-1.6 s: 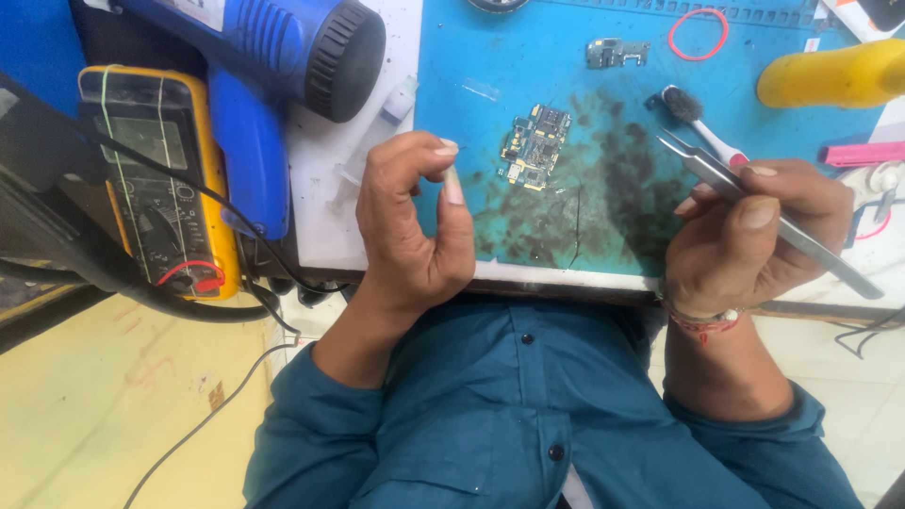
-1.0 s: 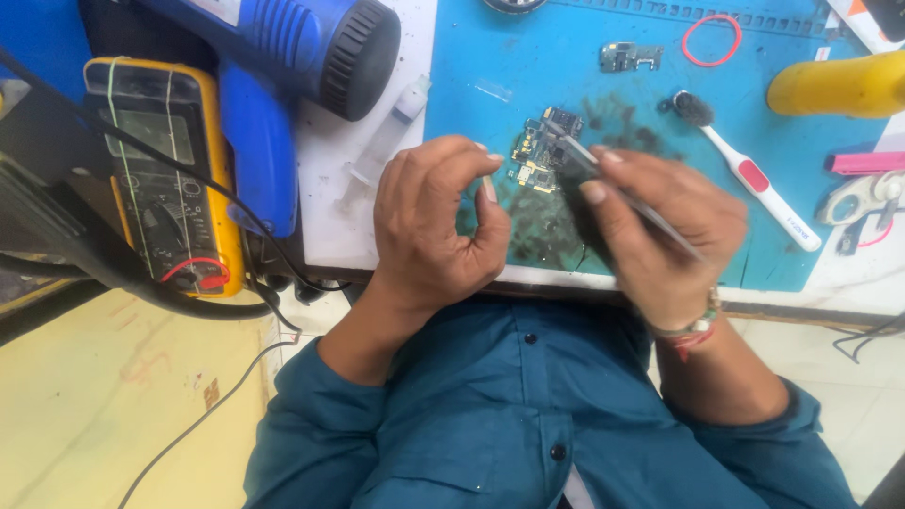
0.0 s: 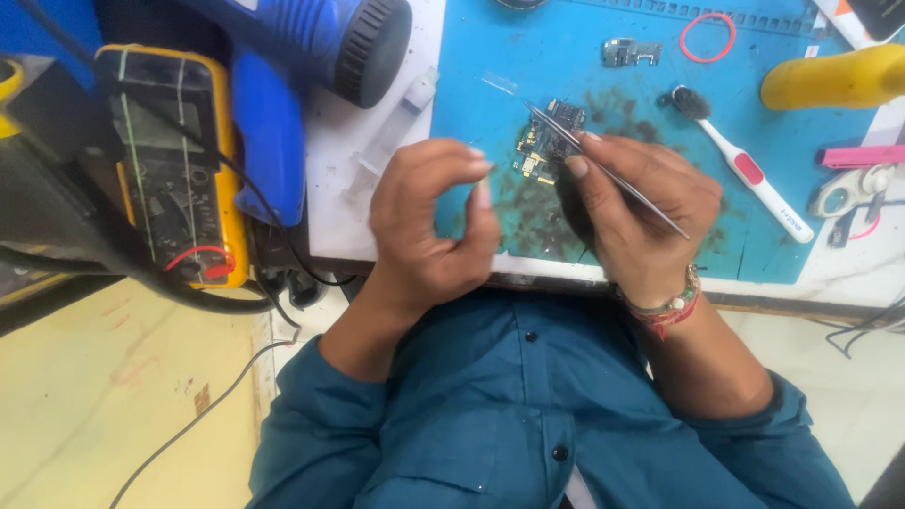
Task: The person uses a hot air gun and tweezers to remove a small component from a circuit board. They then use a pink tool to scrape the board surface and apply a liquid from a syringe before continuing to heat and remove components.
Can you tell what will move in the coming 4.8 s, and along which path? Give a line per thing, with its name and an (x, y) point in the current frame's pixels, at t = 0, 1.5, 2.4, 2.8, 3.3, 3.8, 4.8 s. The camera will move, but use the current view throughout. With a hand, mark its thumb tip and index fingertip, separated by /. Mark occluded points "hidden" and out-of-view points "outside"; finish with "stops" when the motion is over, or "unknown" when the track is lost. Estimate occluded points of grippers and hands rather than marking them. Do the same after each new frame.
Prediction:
metal tweezers: (608, 170) (690, 204) (683, 195) (686, 196) (682, 188) (621, 198) (718, 161)
black and yellow hot air gun: (59, 191) outside (365, 282) (372, 281) (354, 291) (296, 166) (351, 58)
left hand: (474, 192)/(468, 166) outside/(63, 288) (395, 293)/(368, 286) (429, 298)/(394, 291) (376, 303)/(358, 304) (371, 150)/(355, 162) (525, 38)/(457, 116)
right hand: (579, 162)/(591, 137) (659, 187)/(668, 180) (653, 180)/(667, 165) (654, 177)/(668, 164) (656, 174)/(666, 166) (609, 203)/(617, 168) (686, 159)/(716, 145)

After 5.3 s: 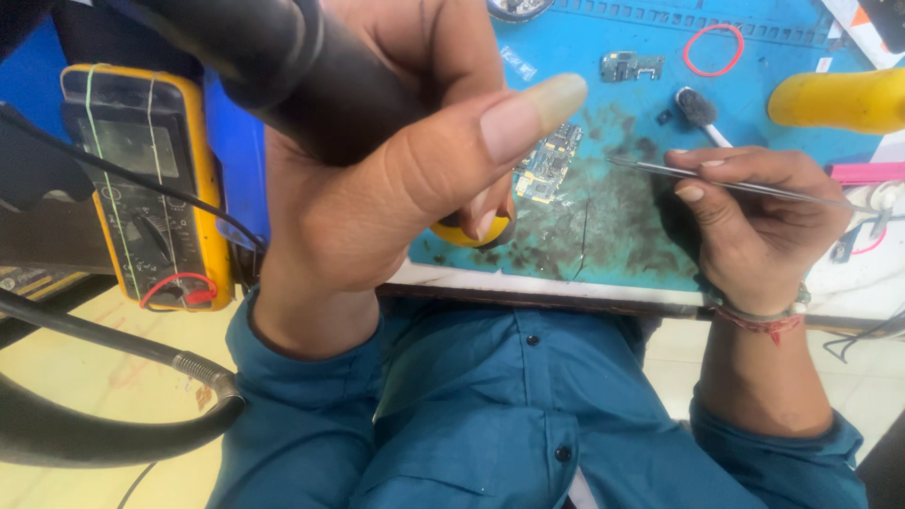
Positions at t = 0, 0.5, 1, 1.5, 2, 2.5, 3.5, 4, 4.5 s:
metal tweezers: (724, 182) (732, 185) (727, 186) (659, 205) (667, 210) (666, 210) (670, 211) (670, 210) (658, 222)
black and yellow hot air gun: (353, 106) (351, 107) (351, 99) (365, 92) (365, 90) (366, 89) (376, 92) stops
left hand: (539, 100)/(475, 178) (535, 103)/(472, 180) (502, 66)/(451, 154) (496, 45)/(490, 113) (496, 50)/(491, 108) (500, 56)/(495, 113) (510, 60)/(509, 112) (506, 60)/(517, 99) (508, 55)/(521, 82)
right hand: (685, 178)/(713, 166) (685, 177)/(712, 167) (684, 182)/(712, 171) (627, 198)/(653, 193) (620, 201)/(641, 191) (617, 199)/(640, 187) (621, 198)/(650, 187) (643, 204)/(673, 198) (621, 205)/(642, 201)

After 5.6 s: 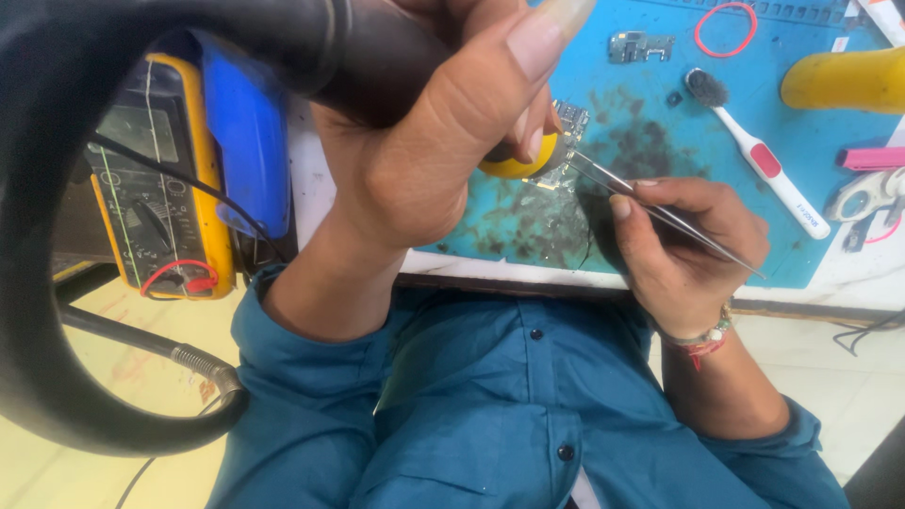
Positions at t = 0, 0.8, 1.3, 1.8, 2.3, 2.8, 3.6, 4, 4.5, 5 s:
left hand: (536, 38)/(545, 67) (534, 31)/(542, 61) (529, 29)/(537, 59) (527, 31)/(535, 60) (526, 30)/(533, 60) (525, 26)/(532, 63) (530, 29)/(530, 66) (530, 29)/(529, 66) (527, 27)/(526, 65) (522, 29)/(522, 67)

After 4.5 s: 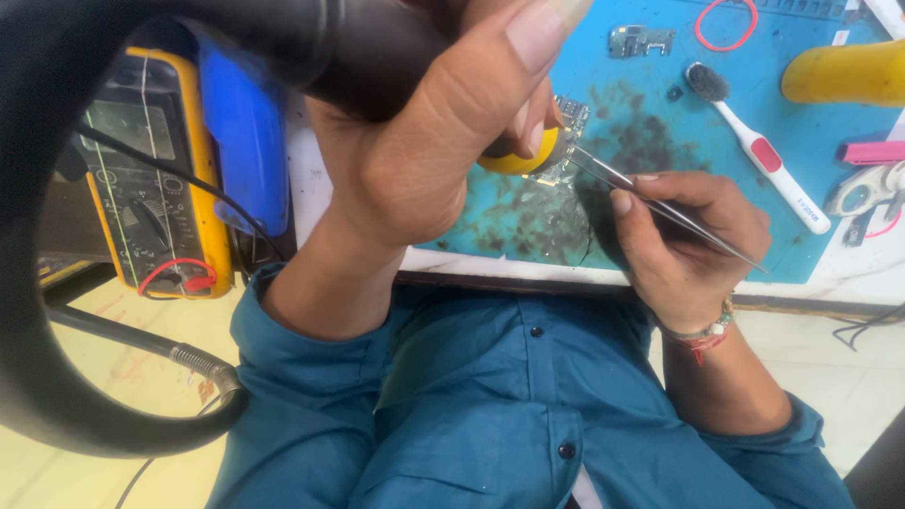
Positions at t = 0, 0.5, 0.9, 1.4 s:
black and yellow hot air gun: (399, 69) (400, 70) (398, 72) (365, 73)
left hand: (523, 20)/(523, 59) (518, 22)/(518, 61) (516, 22)/(516, 61) (494, 27)/(497, 75)

